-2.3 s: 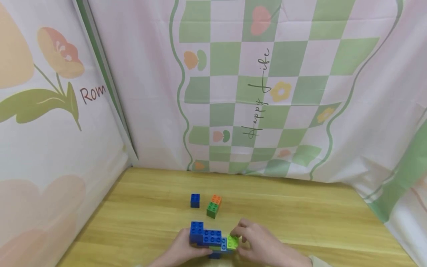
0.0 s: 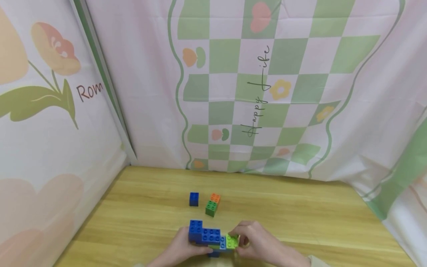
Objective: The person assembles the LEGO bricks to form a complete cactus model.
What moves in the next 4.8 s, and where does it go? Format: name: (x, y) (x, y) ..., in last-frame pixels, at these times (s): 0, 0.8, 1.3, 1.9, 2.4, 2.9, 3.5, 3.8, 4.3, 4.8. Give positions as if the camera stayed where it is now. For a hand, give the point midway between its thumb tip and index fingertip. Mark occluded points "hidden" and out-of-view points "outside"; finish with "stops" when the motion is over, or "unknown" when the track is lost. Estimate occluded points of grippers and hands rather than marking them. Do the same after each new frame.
right hand: (240, 243) (241, 242) (240, 243) (241, 242) (240, 229) (237, 213) (232, 201) (230, 197) (225, 197) (225, 198)

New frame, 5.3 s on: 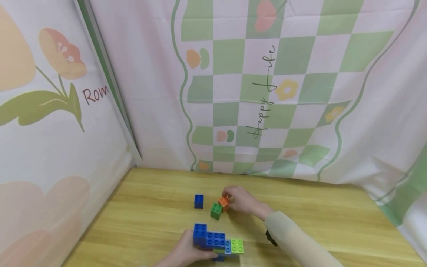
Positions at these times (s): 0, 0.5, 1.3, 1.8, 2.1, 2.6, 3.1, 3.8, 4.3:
orange square brick: (223, 202) (228, 205) (233, 213) (235, 219) (238, 222) (243, 226) (246, 230) (245, 239) (244, 242)
right hand: (232, 202) (238, 203) (243, 213) (245, 219) (248, 221) (253, 225) (256, 229) (256, 238) (254, 241)

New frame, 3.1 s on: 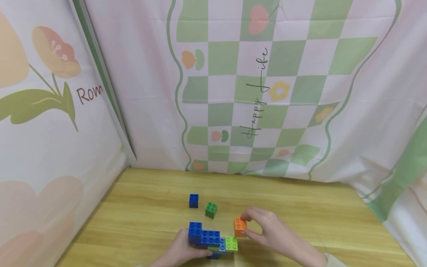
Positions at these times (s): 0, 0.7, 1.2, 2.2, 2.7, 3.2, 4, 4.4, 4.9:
orange square brick: (240, 227) (240, 235) stops
right hand: (250, 226) (250, 235) (248, 238) (241, 240) stops

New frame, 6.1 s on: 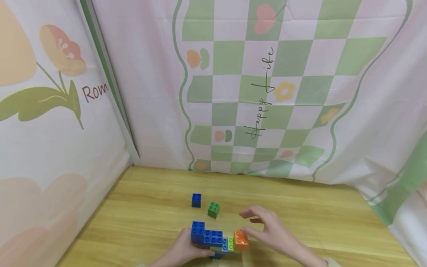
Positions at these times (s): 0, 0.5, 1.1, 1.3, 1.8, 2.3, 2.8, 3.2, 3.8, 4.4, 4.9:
right hand: (248, 221) (243, 212) (236, 208) (235, 207) (229, 208) (226, 209) (223, 210) (224, 210) (226, 208) (229, 208) (231, 211)

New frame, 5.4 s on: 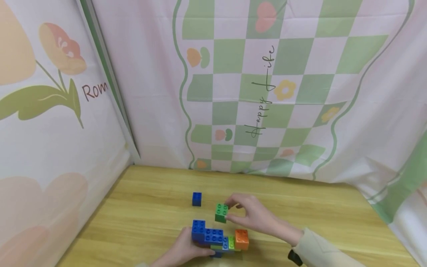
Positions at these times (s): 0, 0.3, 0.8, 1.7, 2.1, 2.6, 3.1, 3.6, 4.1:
green square brick: (222, 213) (222, 215) (221, 223) (218, 228) stops
right hand: (233, 212) (234, 215) (233, 221) (229, 228) (229, 227) (229, 229) (230, 233) stops

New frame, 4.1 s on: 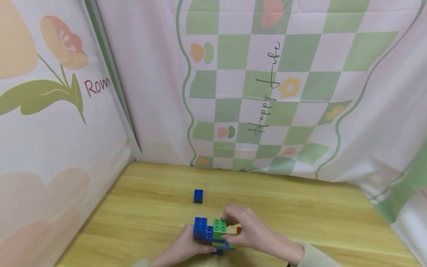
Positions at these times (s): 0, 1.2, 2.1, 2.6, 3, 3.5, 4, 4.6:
right hand: (232, 232) (230, 230) (229, 205) (227, 199) (223, 197) (219, 194) (214, 194) (210, 194)

